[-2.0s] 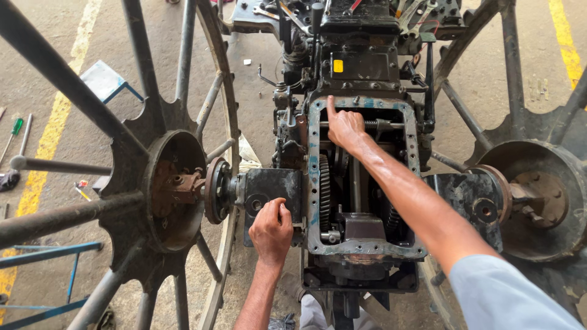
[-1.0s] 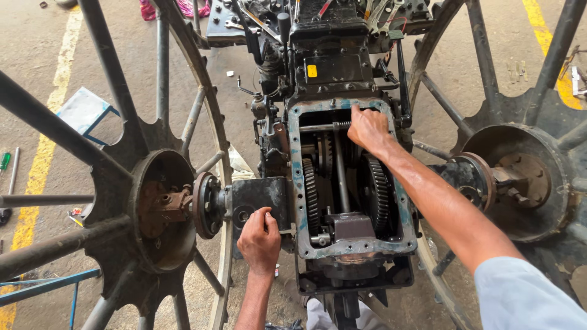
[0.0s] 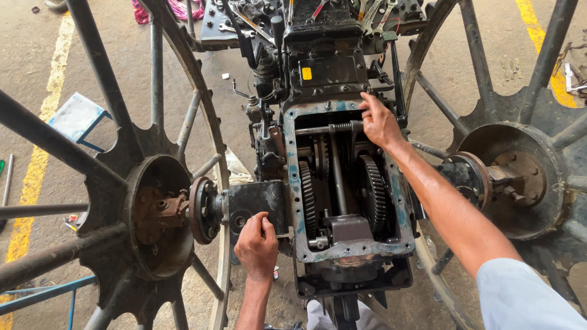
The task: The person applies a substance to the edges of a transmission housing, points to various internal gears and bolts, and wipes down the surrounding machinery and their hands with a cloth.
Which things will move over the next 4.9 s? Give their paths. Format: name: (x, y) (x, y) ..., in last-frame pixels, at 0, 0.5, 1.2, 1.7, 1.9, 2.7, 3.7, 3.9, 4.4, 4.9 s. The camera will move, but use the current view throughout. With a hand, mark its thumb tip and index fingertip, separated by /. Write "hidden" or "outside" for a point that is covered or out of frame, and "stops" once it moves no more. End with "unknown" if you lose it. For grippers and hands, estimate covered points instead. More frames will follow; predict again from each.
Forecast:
right hand: (369, 118)/(362, 95) (356, 103)/(340, 74) (379, 89)/(371, 67) (381, 116)/(369, 88) (367, 108)/(352, 79) (377, 123)/(362, 95) (409, 141)/(392, 125) (415, 161)/(400, 150) (427, 205)/(413, 191) (425, 249)/(414, 226)

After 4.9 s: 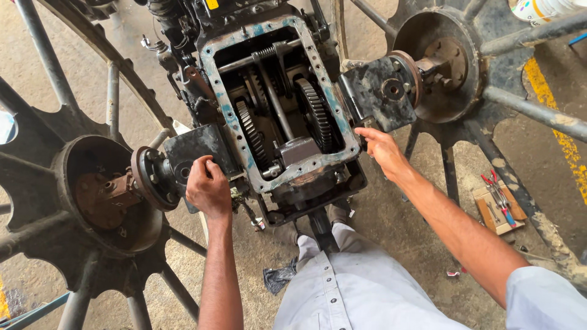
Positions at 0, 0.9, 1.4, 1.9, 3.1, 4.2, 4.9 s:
left hand: (206, 161)/(209, 158) (206, 161)/(210, 160) (204, 162)/(209, 161) (212, 185)/(217, 179) outside outside outside
right hand: (368, 148)/(356, 131) (386, 157)/(382, 138) (372, 166)/(366, 149) (377, 177)/(363, 163) (370, 184)/(359, 161) (342, 305)/(329, 291) outside

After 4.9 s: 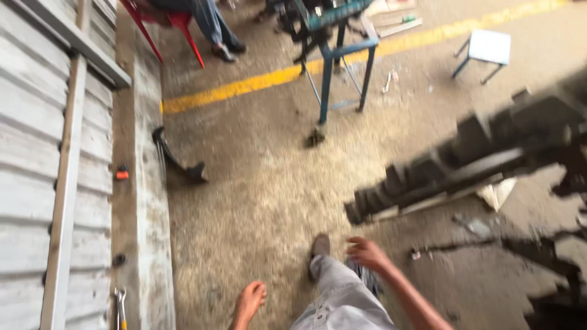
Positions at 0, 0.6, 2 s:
left hand: (265, 276)/(267, 284) (237, 155)/(239, 160) (403, 19)/(401, 25)
right hand: (349, 250)/(343, 238) (310, 117)/(309, 115) (508, 55)/(505, 59)

